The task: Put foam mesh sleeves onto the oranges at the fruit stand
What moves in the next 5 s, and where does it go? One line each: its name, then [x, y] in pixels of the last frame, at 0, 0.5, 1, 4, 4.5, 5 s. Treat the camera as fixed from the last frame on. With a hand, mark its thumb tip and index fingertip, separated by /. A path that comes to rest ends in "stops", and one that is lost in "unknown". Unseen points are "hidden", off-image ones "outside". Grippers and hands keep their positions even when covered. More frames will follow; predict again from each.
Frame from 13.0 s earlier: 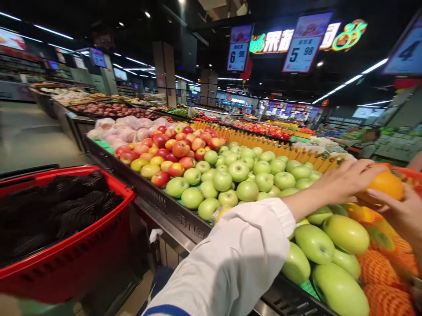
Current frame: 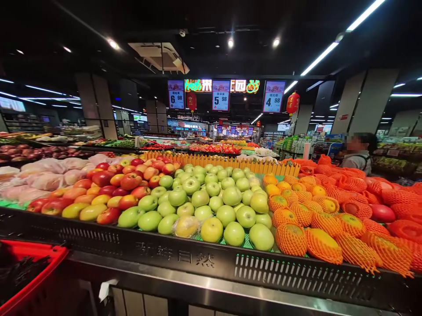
orange foam mesh sleeve: hidden hidden outside [287, 191] [285, 187] [284, 183]

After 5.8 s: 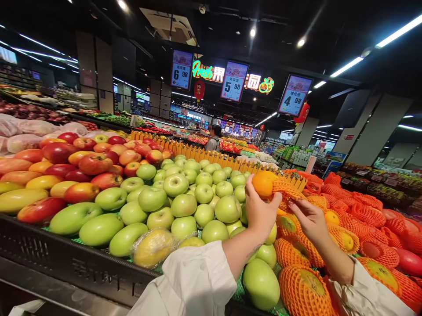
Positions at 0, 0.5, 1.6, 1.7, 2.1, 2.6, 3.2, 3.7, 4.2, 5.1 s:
orange: [264, 183] [277, 194] [299, 194] [299, 194] [298, 193] [305, 199] [304, 210] [298, 205] [299, 208] [296, 191]
orange foam mesh sleeve: [288, 190] [300, 197] [313, 201] [312, 201] [308, 196] [311, 200] [308, 211] [301, 205] [300, 209] [296, 187]
left hand: [278, 194]/[255, 176] [292, 206]/[271, 181] [301, 209]/[288, 207] [300, 209]/[287, 209] [302, 213]/[295, 207] [295, 201]/[286, 193] [311, 215]/[292, 200] [277, 189]/[277, 192] [297, 200]/[287, 195] [287, 227]/[276, 225]
right hand: [289, 204]/[289, 209] [292, 213]/[297, 207] [294, 210]/[315, 208] [293, 211]/[315, 210] [294, 206]/[311, 212] [300, 208]/[308, 207] [295, 221]/[310, 210] [294, 230]/[325, 190] [288, 217]/[318, 186] [294, 189]/[292, 178]

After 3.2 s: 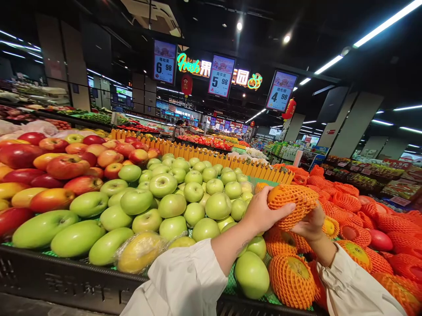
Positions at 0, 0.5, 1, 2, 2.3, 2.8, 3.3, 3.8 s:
orange: [290, 202] [285, 197] [286, 201] [284, 184] [279, 182] [277, 189] hidden hidden
orange foam mesh sleeve: [293, 203] [287, 197] [287, 201] [284, 180] [280, 179] [278, 185] hidden hidden
left hand: [296, 206]/[279, 193] [265, 183]/[265, 186] [283, 193]/[275, 188] [275, 219]/[265, 217] [276, 220]/[266, 218] [275, 220]/[265, 218] [273, 220]/[264, 218] [266, 218]/[261, 219]
right hand: [283, 213]/[296, 202] [281, 221]/[308, 182] [276, 209]/[303, 178] [282, 182]/[280, 172] [275, 189]/[283, 178] [272, 181]/[277, 182] [272, 167]/[272, 171] [312, 184]/[308, 178]

